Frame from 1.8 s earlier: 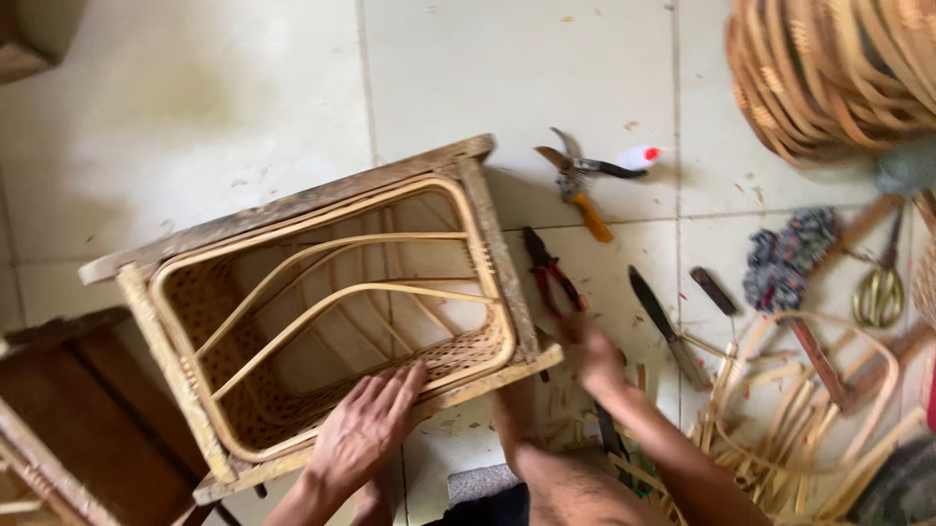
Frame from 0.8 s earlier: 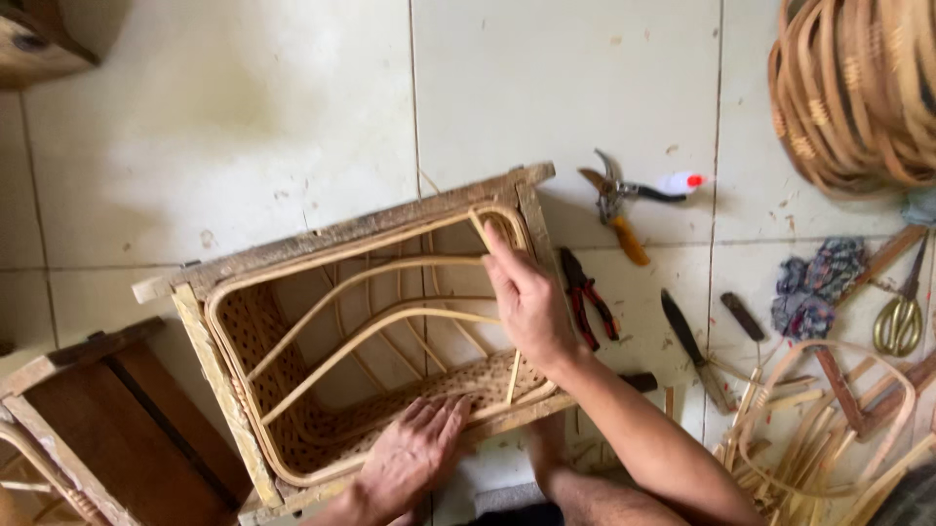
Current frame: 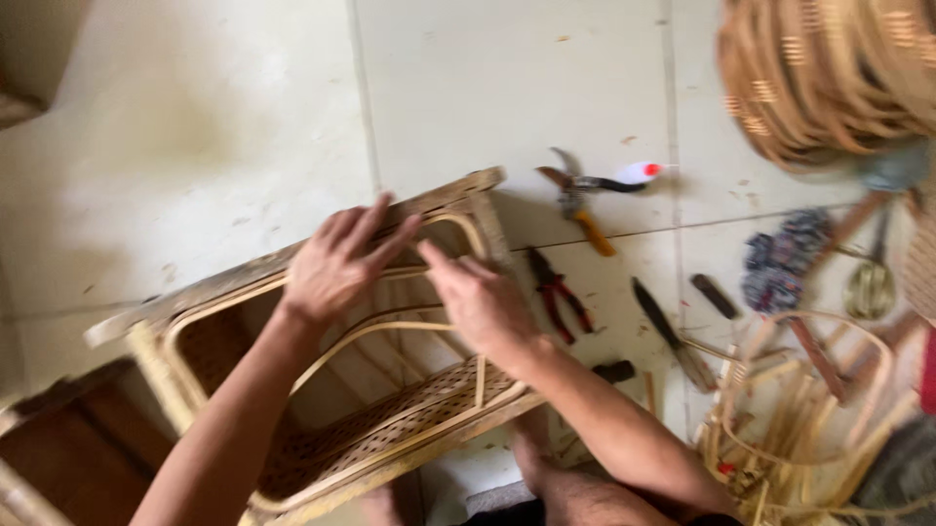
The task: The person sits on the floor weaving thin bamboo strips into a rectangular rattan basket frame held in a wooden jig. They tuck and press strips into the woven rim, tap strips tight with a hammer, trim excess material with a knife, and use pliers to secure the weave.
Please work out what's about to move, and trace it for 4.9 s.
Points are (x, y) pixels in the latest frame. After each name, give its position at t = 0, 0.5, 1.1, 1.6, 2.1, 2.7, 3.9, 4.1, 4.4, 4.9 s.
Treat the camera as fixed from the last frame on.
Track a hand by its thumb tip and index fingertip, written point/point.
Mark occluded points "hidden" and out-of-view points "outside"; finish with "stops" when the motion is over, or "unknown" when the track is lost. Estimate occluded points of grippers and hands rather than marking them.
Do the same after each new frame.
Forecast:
woven basket in wooden jig: (333, 358) (343, 356) (361, 348) (367, 351) (377, 345) (375, 347) (389, 327) (388, 324) (389, 330) (387, 336)
black-bladed knife with wooden handle: (673, 339) (677, 333) (640, 265) (524, 162) (502, 157) (468, 140) (308, 192) (297, 198) (254, 250) (188, 147)
left hand: (370, 256)/(417, 216) (341, 309)/(334, 263) (346, 262)/(329, 246) (366, 255)/(336, 249) (368, 250)/(343, 246) (369, 251)/(343, 253) (239, 327)/(138, 318) (234, 333)/(149, 314) (237, 338)/(159, 315) (243, 341)/(162, 317)
right hand: (433, 281)/(425, 251) (651, 321)/(673, 296) (608, 262)/(606, 212) (454, 196)/(463, 193) (450, 197)/(418, 190) (428, 185)/(437, 196) (272, 223)/(286, 223) (268, 222)/(259, 224) (251, 291)/(253, 290) (194, 230)/(220, 214)

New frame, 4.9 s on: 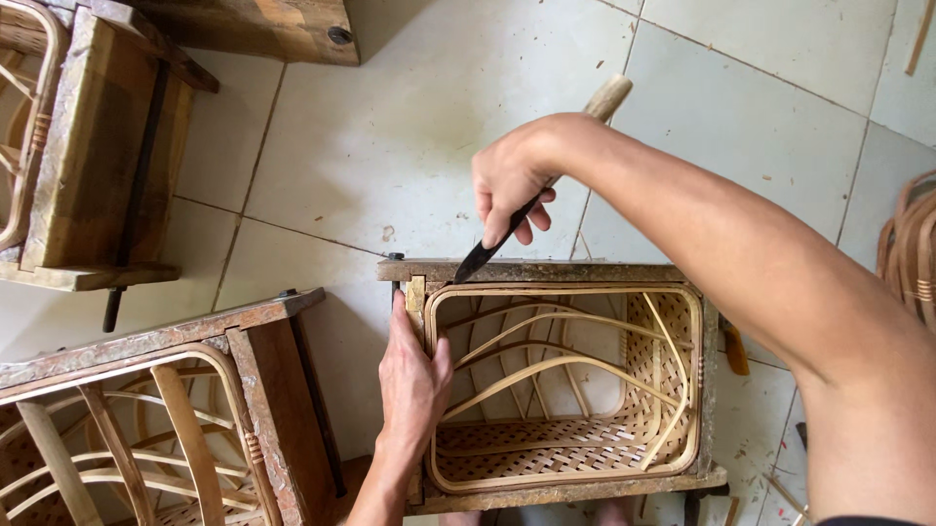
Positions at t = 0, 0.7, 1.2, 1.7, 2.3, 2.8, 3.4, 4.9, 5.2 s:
woven basket in wooden jig: (562, 387) (563, 390) (544, 397) (517, 386) (521, 382) (485, 356) (476, 351) (512, 383) (528, 387)
black-bladed knife with wooden handle: (541, 187) (556, 201) (806, 399) (755, 514) stops
flat bamboo strip: hidden hidden hidden hidden hidden hidden outside (629, 394) (628, 396)
left hand: (443, 340)/(391, 292) (444, 344)/(394, 295) (528, 324)/(523, 265) (536, 306)/(562, 253) (510, 499)/(534, 425) (478, 483)/(493, 442) (469, 485)/(485, 447) (526, 503)/(544, 467) (536, 446)/(559, 423)
right hand: (493, 245)/(511, 239) (501, 247)/(518, 247) (790, 399)/(787, 379) (759, 499)/(756, 495) outside outside outside (618, 350)/(620, 317) (611, 346)/(615, 314)

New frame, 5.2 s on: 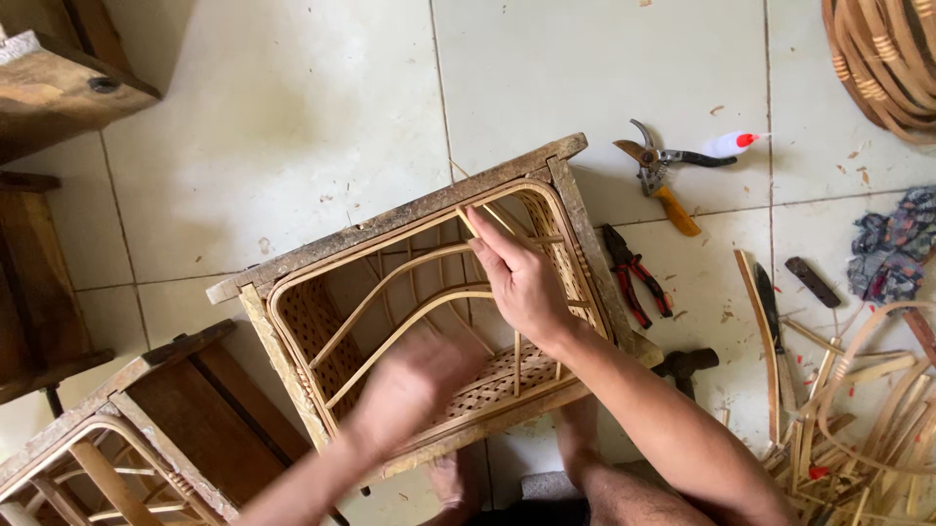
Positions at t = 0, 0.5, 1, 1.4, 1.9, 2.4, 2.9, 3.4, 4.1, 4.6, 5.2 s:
woven basket in wooden jig: (431, 321) (436, 319) (432, 321) (432, 329) (428, 325) (434, 319) (434, 317) (427, 320) (390, 321) (410, 277) (415, 276)
dark hammer: (684, 384) (684, 384) (684, 384) (684, 384) (696, 415) (634, 432) (610, 429) (593, 437) (688, 440) (680, 445) (680, 442)
left hand: (459, 374)/(475, 344) (419, 243)/(452, 200) (419, 242)/(450, 208) (458, 408)/(479, 374) (460, 448)/(490, 407) (462, 446)/(490, 403) (463, 443)/(492, 401) (461, 447)/(492, 405) (424, 449)/(424, 407) (431, 396)/(423, 364) (435, 392)/(425, 357)
right hand: (477, 249)/(470, 214) (470, 249)/(461, 220) (455, 250)/(446, 222) (700, 282)/(708, 255) (671, 391)/(697, 374) (642, 452)/(622, 430) (603, 445)/(585, 398) (593, 455)/(582, 408) (681, 446)/(695, 422) (710, 447)/(720, 432) (821, 448)/(838, 430)

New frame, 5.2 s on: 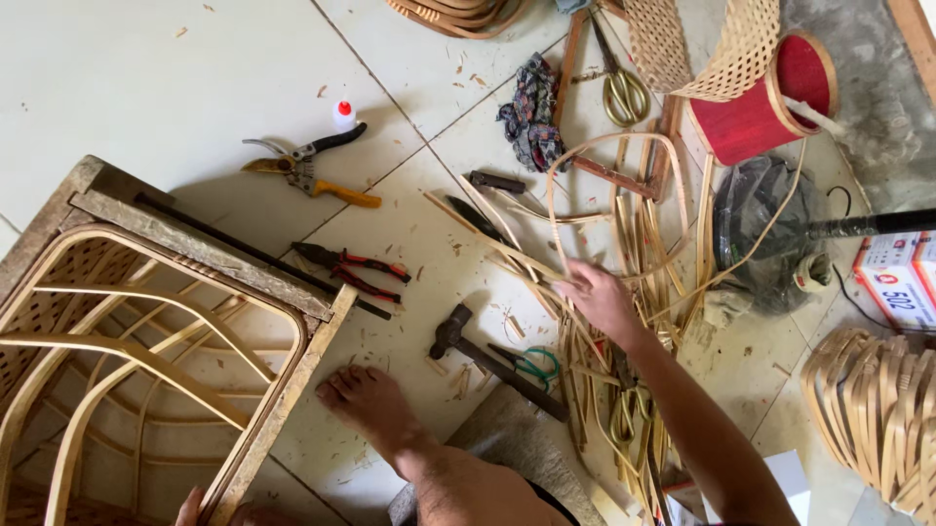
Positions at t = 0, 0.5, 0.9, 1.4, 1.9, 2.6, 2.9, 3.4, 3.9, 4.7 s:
woven basket in wooden jig: (124, 392) (113, 398) (99, 418) (173, 388) (196, 371) (156, 389) (129, 431) (117, 427) (159, 394) (172, 370)
flat bamboo strip: hidden hidden (446, 209) (350, 217) (149, 362) (159, 380) (141, 409) (104, 390) stops
wide greenish bamboo strip: hidden hidden hidden hidden hidden hidden hidden hidden (469, 185) (37, 428)
pale bamboo strip: (497, 222) (477, 212) stops
left hand: (233, 481)/(190, 459) (236, 490)/(191, 467) (247, 498)/(197, 472) (274, 489)/(235, 468) (281, 487)/(238, 460) (19, 409)/outside outside outside/(23, 525) outside outside
right hand: (559, 287)/(565, 266) (542, 320)/(543, 309) (442, 233)/(445, 218) (333, 199)/(306, 160) (74, 342)/(40, 315) (47, 381)/(18, 364) (16, 412)/outside (469, 177)/(476, 175) (453, 186)/(464, 179) outside

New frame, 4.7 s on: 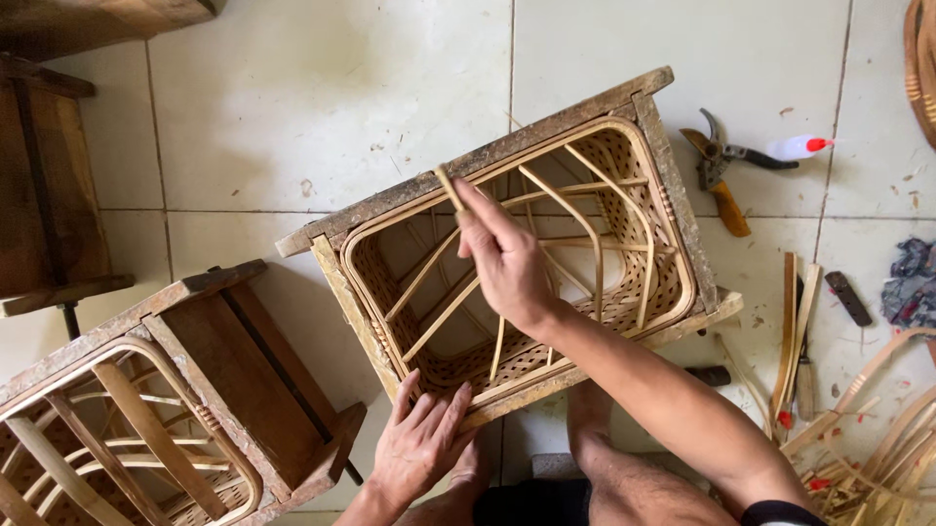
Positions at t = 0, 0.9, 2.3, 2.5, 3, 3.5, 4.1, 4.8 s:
woven basket in wooden jig: (515, 263) (522, 265) (504, 279) (504, 279) (504, 267) (515, 258) (513, 265) (519, 271)
dark hammer: (709, 380) (709, 380) (709, 380) (713, 430) (735, 419) (613, 403) (518, 198) (476, 198)
wide greenish bamboo strip: (494, 263) (484, 286) stops
left hand: (471, 425)/(466, 380) (388, 228)/(400, 191) (399, 270)/(398, 258) (456, 360)/(454, 327) (466, 436)/(489, 390) (473, 441)/(481, 390) (364, 146)/(362, 178) (362, 148)/(363, 186)
right hand: (466, 227)/(457, 190) (438, 247)/(433, 209) (746, 346)/(741, 337) (684, 389)/(690, 388) (714, 414)/(718, 404) (606, 412)/(590, 371) (512, 220)/(494, 174) (468, 210)/(448, 166)

